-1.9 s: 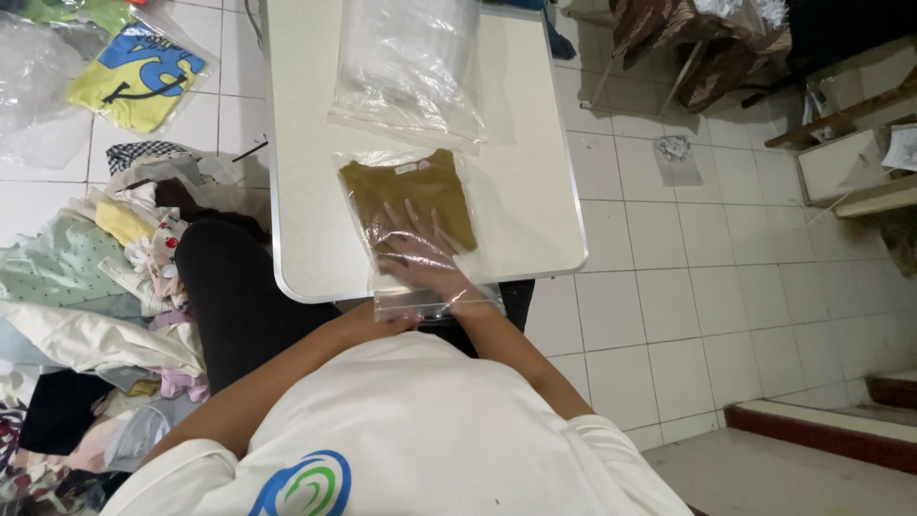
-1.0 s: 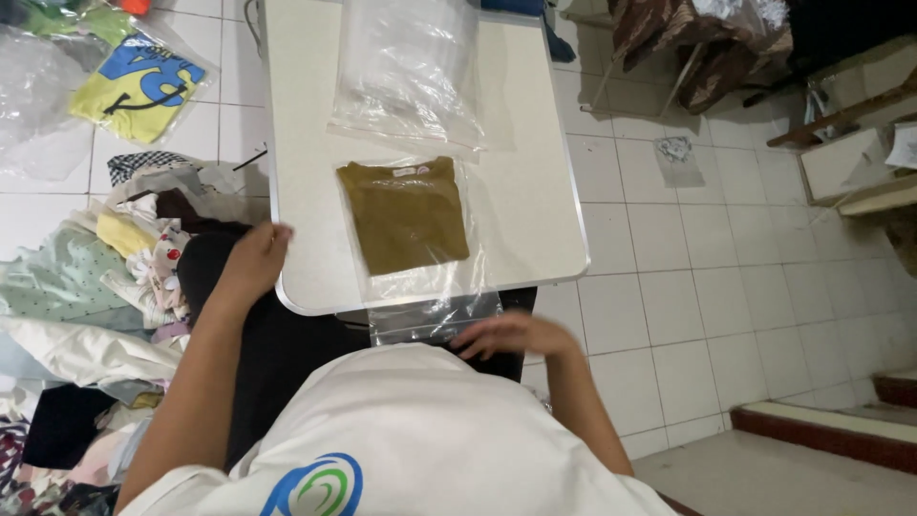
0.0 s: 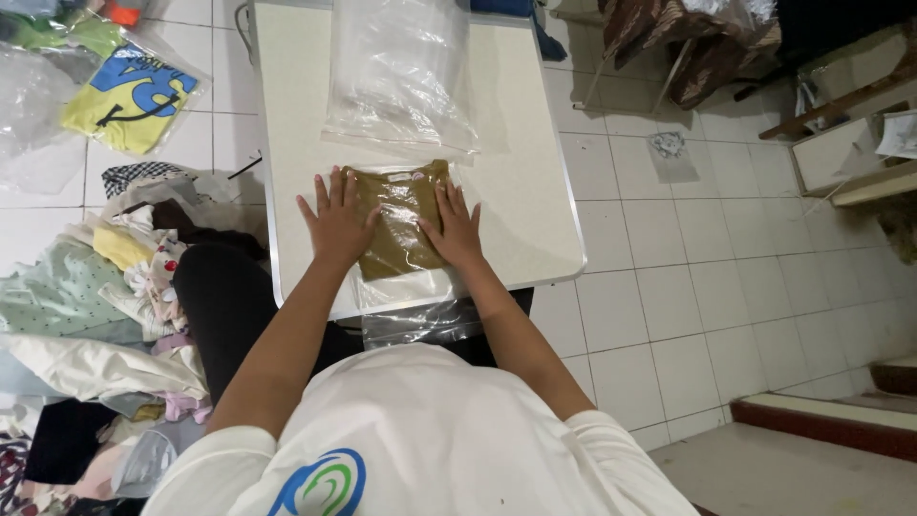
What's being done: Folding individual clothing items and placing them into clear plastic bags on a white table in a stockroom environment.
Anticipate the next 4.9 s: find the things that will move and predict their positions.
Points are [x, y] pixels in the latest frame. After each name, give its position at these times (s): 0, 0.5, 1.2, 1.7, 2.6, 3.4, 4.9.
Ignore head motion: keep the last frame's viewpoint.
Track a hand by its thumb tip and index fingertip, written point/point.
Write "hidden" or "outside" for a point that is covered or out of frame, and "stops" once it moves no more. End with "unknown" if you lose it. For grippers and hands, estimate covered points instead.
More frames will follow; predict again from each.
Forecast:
olive shirt in clear plastic bag: [403, 231] [407, 229] [387, 162] [382, 175] [380, 204] [383, 205] [388, 209]
left hand: [382, 207]/[352, 174] [382, 245]/[360, 238] [396, 245]/[389, 209] [368, 333]/[362, 259] [397, 189]/[384, 160] [374, 310]/[376, 263] [382, 285]/[383, 279]
right hand: [417, 218]/[436, 182] [442, 238]/[454, 231] [395, 232]/[391, 194] [436, 320]/[432, 255] [394, 190]/[395, 152] [430, 278]/[429, 242] [399, 284]/[395, 278]

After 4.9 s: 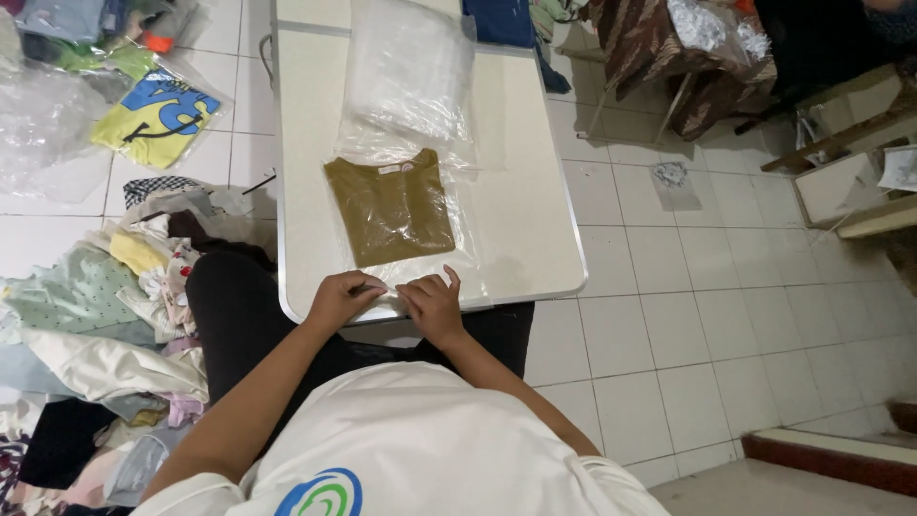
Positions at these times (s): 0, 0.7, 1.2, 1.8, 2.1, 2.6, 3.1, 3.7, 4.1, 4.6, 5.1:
left hand: [384, 293]/[385, 288] [385, 297]/[388, 291] [383, 295]/[387, 292] [375, 289]/[377, 284] [376, 297]/[378, 294] [366, 292]/[368, 290] [384, 303]/[382, 301] [388, 307]/[385, 307] [384, 305]/[382, 302] [378, 301]/[377, 300] [366, 299]/[364, 296]
right hand: [400, 293]/[397, 287] [395, 290]/[392, 288] [395, 290]/[392, 290] [395, 289]/[395, 282] [389, 293]/[388, 293] [385, 290]/[383, 287] [398, 294]/[395, 296] [401, 307]/[398, 304] [411, 299]/[410, 299] [410, 295]/[410, 295] [428, 292]/[430, 294]

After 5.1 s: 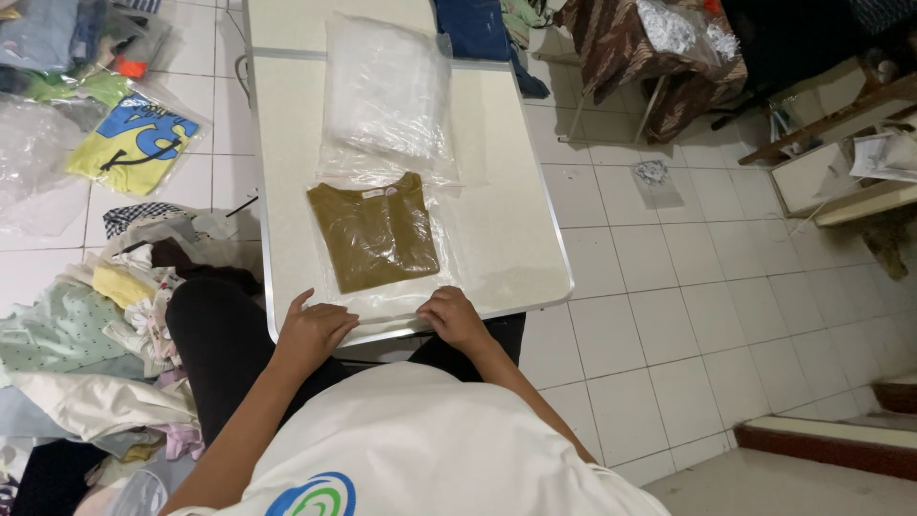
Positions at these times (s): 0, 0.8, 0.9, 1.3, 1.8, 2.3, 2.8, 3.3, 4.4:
left hand: [355, 324]/[354, 321] [349, 324]/[351, 321] [353, 324]/[353, 321] [346, 325]/[347, 321] [337, 326]/[340, 324] stops
right hand: [417, 313]/[419, 314] [429, 316]/[427, 312] [424, 314]/[423, 314] [431, 317]/[434, 316] [450, 315]/[451, 314] [464, 313]/[463, 310] stops

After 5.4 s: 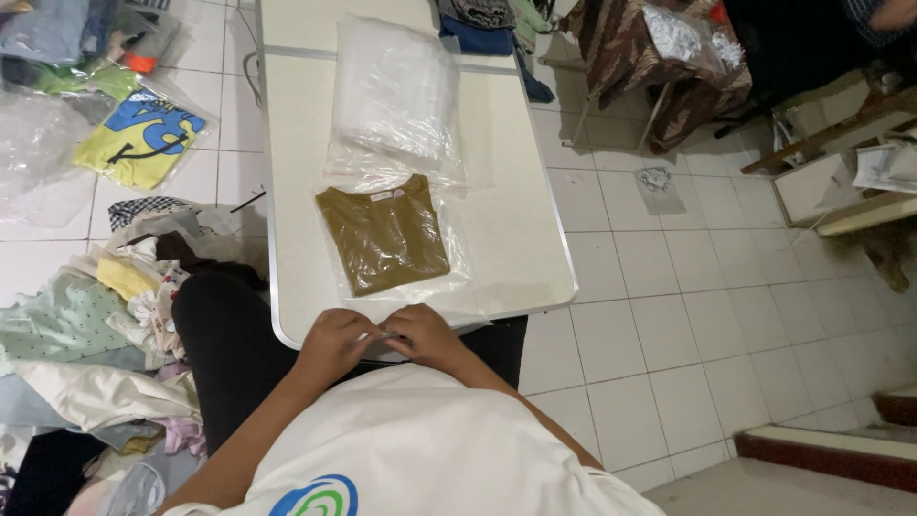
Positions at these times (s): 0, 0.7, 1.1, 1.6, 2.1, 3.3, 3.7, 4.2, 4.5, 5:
olive shirt in clear plastic bag: [387, 247] [385, 254] [388, 259] [398, 260] [387, 261] [84, 80] [133, 126] stops
cream white garment: [106, 398] [106, 398] [106, 398] [106, 398] [106, 398] [106, 398] [106, 398] [106, 398] [89, 378] [53, 342]
left hand: [374, 336]/[377, 333] [357, 349]/[361, 349] [364, 364]/[361, 366] [353, 260]/[321, 262] [365, 232]/[355, 240] [16, 112]/[43, 122] [146, 357]/[133, 364] [175, 361]/[160, 375] [131, 369]/[125, 380] outside/[1, 345]
right hand: [383, 340]/[382, 332] [469, 319]/[481, 322] [469, 327]/[486, 331] [481, 329]/[490, 322] [482, 321]/[483, 320] [462, 322]/[461, 318] [452, 312]/[454, 307] [417, 311]/[419, 305] stops

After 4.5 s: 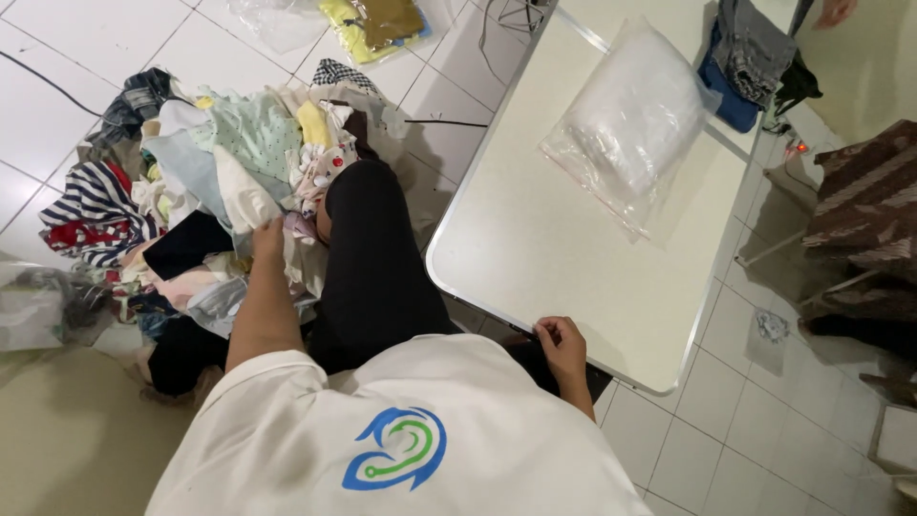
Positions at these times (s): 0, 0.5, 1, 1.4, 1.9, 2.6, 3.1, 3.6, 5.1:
cream white garment: [246, 198] [260, 162] [286, 213] stops
mint green dotted top: [258, 136] [258, 136] [258, 136] [258, 136] [268, 134] [246, 112] [483, 280] [548, 301] [536, 325]
left hand: [280, 211]/[268, 216] [206, 142]/[224, 139] [239, 191]/[237, 183] [260, 144]/[235, 145] [224, 113]/[239, 107] [121, 96]/[121, 61] [505, 294]/[543, 261] [507, 332]/[521, 285] [476, 302]/[519, 256]
right hand: [537, 325]/[538, 324] [537, 323]/[539, 323] [539, 323]/[536, 324] [532, 329]/[530, 329] [536, 328]/[535, 331] [535, 326]/[534, 329] [509, 325]/[590, 289] [610, 352]/[597, 360] [601, 360]/[596, 351]

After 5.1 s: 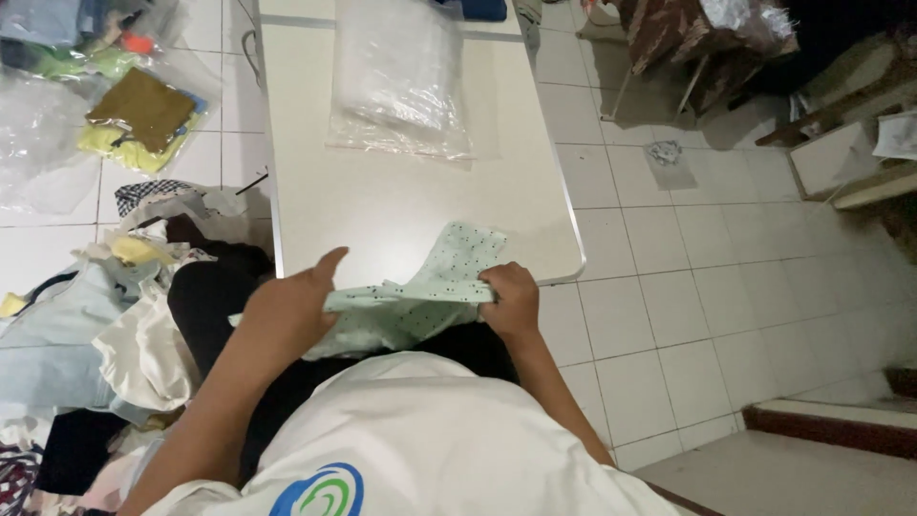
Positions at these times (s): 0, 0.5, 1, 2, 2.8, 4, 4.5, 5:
mint green dotted top: [408, 298] [410, 274] [411, 177] [413, 227] [414, 242] [409, 204] stops
left hand: [328, 318]/[341, 254] [238, 242]/[252, 216] [189, 84]/[209, 79] [326, 234]/[331, 231] [306, 268]/[300, 258] [331, 290]/[315, 280] [324, 298]/[321, 296] [383, 252]/[365, 222]
right hand: [489, 287]/[479, 283] [583, 260]/[577, 226] [584, 179]/[608, 137] [536, 230]/[538, 221] [559, 265]/[566, 239] [508, 261]/[519, 251] [521, 266]/[528, 253] [444, 237]/[455, 211]

